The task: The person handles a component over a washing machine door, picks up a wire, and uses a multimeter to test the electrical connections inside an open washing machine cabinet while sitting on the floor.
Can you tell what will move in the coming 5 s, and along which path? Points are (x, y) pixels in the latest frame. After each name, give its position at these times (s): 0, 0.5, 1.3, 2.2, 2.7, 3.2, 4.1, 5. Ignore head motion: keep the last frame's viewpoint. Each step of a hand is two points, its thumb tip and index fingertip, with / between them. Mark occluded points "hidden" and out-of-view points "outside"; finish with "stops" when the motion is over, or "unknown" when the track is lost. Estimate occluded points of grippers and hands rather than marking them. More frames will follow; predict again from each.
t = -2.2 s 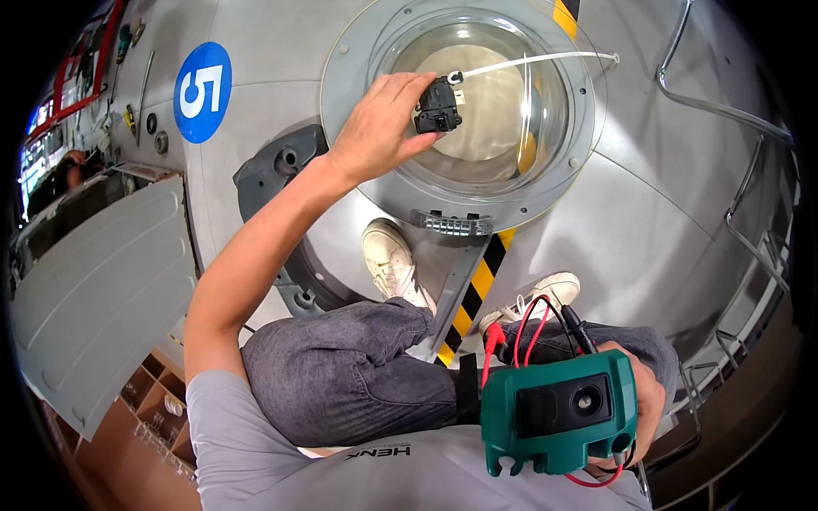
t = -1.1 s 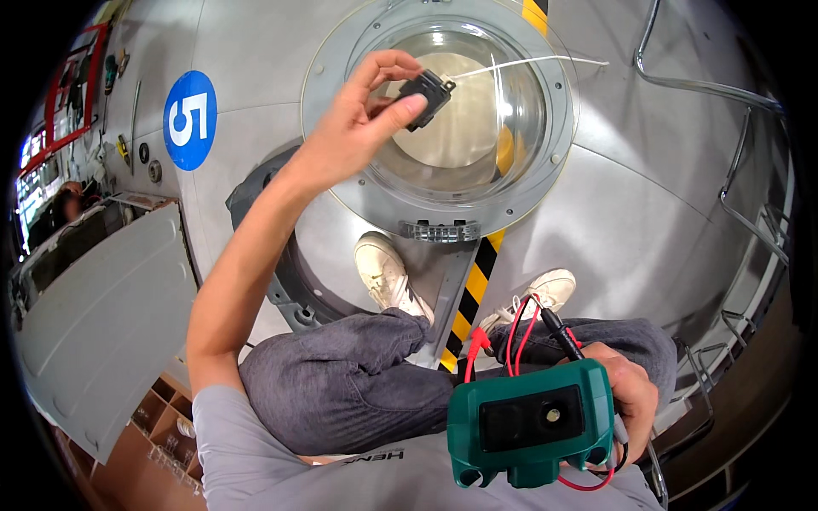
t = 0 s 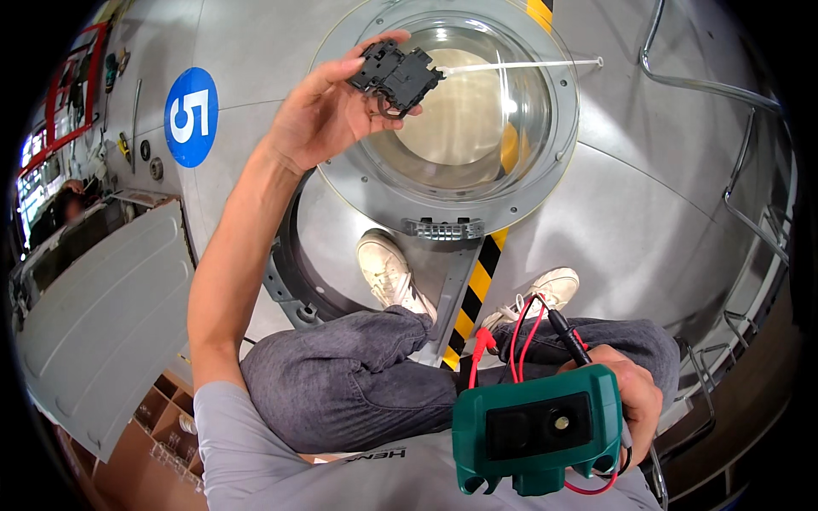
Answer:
black door lock with white pull cord: (396, 77) (412, 86) (413, 86) (428, 113) (421, 105) (420, 101) (422, 106) (420, 99)
green multimeter with red and black test leads: (537, 429) (536, 427) (544, 423) (532, 423) (529, 427) (529, 433) (528, 433) (516, 403)
left hand: (354, 59)/(408, 41) (373, 69)/(412, 61) (349, 43)/(407, 63) (409, 97)/(429, 68) (416, 124)/(434, 80) (405, 96)/(419, 68) (405, 95)/(418, 71) (394, 128)/(413, 108)
right hand: (546, 456)/(571, 389) (550, 457)/(569, 387) (549, 453)/(571, 383) (538, 465)/(564, 382) (540, 470)/(564, 382) (543, 457)/(569, 385) (545, 458)/(570, 385) (523, 465)/(554, 388)

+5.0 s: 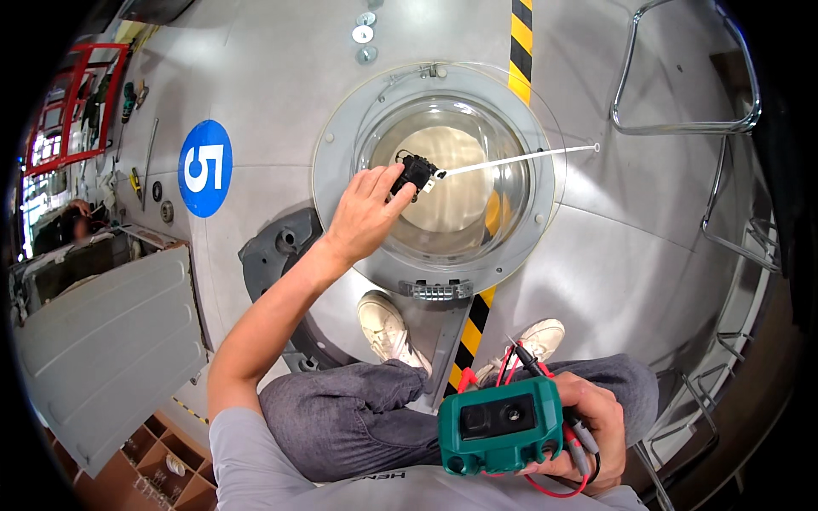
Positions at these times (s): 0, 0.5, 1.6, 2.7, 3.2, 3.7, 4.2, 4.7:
green multimeter with red and black test leads: (500, 424) (526, 400) hidden hidden hidden hidden hidden hidden
left hand: (393, 201)/(410, 184) (413, 155)/(410, 124) unknown
right hand: (510, 476)/(532, 410) (523, 465)/(538, 370) unknown

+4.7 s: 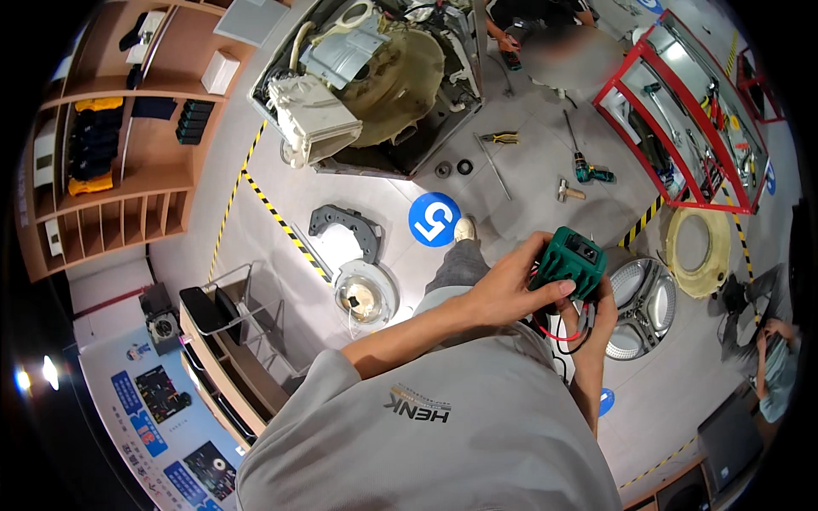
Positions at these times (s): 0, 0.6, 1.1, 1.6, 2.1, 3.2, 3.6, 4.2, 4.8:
green multimeter with red and black test leads: (569, 266) (468, 234) (453, 259) (482, 329) (511, 402) (490, 449) (515, 443) (541, 421) (505, 408)
left hand: (571, 290)/(560, 243) (448, 248)/(461, 214) (447, 230)/(469, 238) (506, 308)/(513, 320) (538, 410)/(530, 396) (509, 463)/(492, 436) (530, 450)/(506, 435) (549, 427)/(531, 411) (504, 414)/(498, 405)
right hand: (559, 292)/(581, 269) (457, 276)/(495, 245) (480, 335)/(514, 319) (501, 399)/(522, 403) (491, 437)/(496, 443) (470, 453)/(483, 470) (434, 406)/(435, 409) (447, 300)/(442, 285) (436, 348)/(437, 338)

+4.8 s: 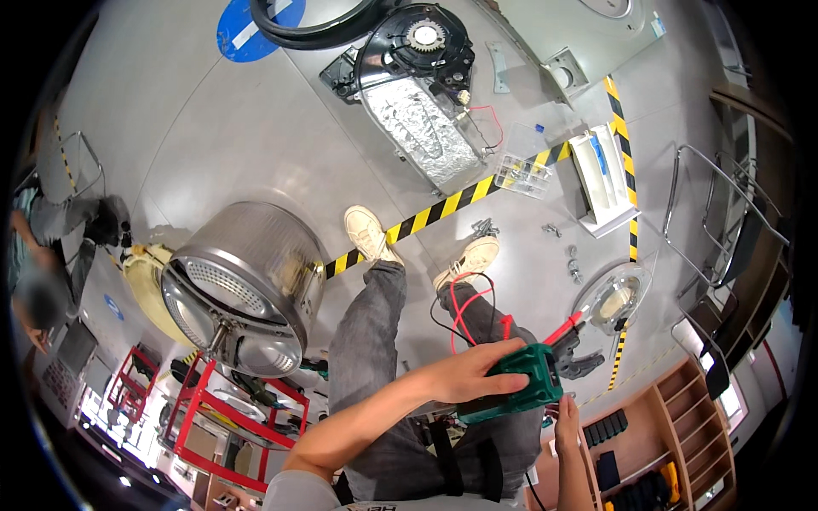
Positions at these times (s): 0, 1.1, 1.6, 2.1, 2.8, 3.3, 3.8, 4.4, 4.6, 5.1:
green multimeter with red and black test leads: (514, 383) (495, 262) (490, 228) (493, 227) (518, 239) (522, 231) (525, 232) (527, 238) stops
left hand: (525, 380)/(531, 366) (542, 255)/(543, 254) (520, 214)/(536, 212) (498, 192)/(518, 214) (522, 195)/(539, 226) (522, 199)/(544, 213) (522, 205)/(545, 210) (525, 215)/(542, 211) (529, 222)/(553, 214) (528, 221)/(544, 213)
right hand: (561, 397)/(553, 395) (511, 296)/(549, 281) (500, 259)/(541, 245) (498, 238)/(534, 221) (504, 225)/(534, 210) (508, 221)/(534, 206) (510, 218)/(532, 204) (506, 216)/(525, 204) (509, 218)/(526, 206) (513, 213)/(526, 203)

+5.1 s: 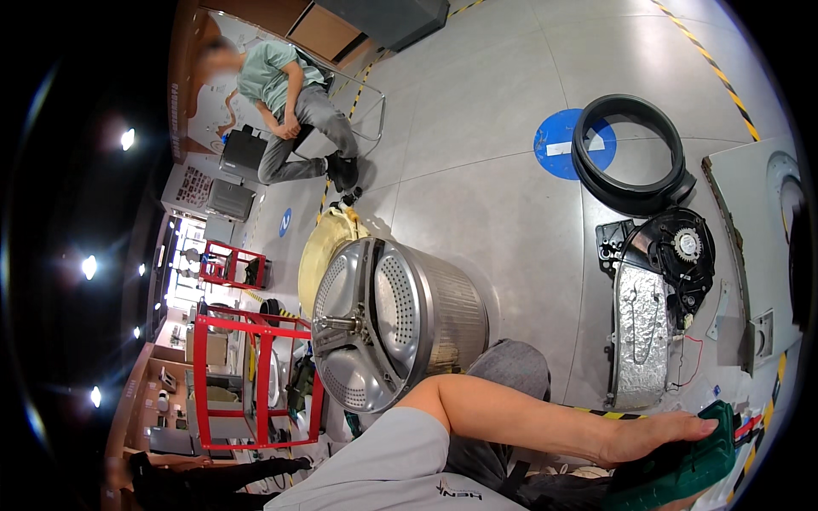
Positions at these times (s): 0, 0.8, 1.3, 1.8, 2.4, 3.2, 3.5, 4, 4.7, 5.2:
green multimeter with red and black test leads: (677, 460) (671, 455) (641, 483) (608, 486) (607, 478) (614, 477) (610, 482) (612, 482) (612, 481) (598, 477)
left hand: (708, 419)/(697, 445) (692, 426)/(693, 448) (658, 461)/(656, 476) (620, 470)/(622, 474) (618, 463)/(612, 471) (647, 451)/(636, 465) (644, 456)/(635, 468) (644, 454)/(640, 464) (646, 456)/(638, 469) (619, 454)/(607, 469)
right hand: (658, 447)/(673, 445) (677, 442)/(682, 436) (686, 482)/(688, 486) (667, 407)/(667, 405) (663, 382)/(664, 376) (672, 387)/(675, 377) (677, 388)/(680, 379) (679, 388)/(680, 383) (681, 393)/(681, 388) (692, 393)/(686, 387)

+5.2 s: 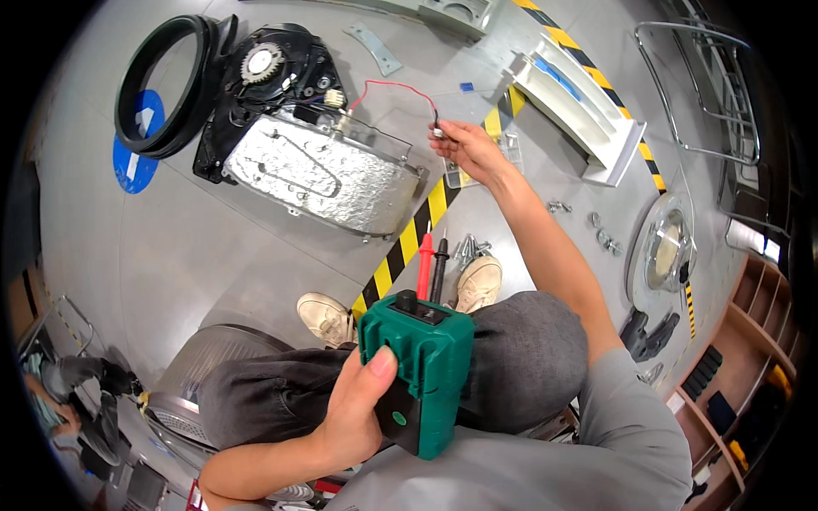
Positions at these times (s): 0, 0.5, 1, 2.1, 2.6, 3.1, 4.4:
green multimeter with red and black test leads: (417, 370) (411, 363) (410, 364) (412, 364) (412, 364) (426, 361) (407, 392)
left hand: (380, 343)/(430, 326) (371, 336)/(424, 316) (367, 341)/(426, 320) (372, 341)/(421, 317) (373, 342)/(421, 316) (403, 342)/(436, 318) (389, 365)/(429, 347)
right hand: (444, 122)/(432, 127) (451, 123)/(437, 119) (452, 129)/(440, 114) (465, 111)/(448, 111) (463, 109)/(450, 106) (453, 131)/(447, 124) (351, 95)/(345, 82)

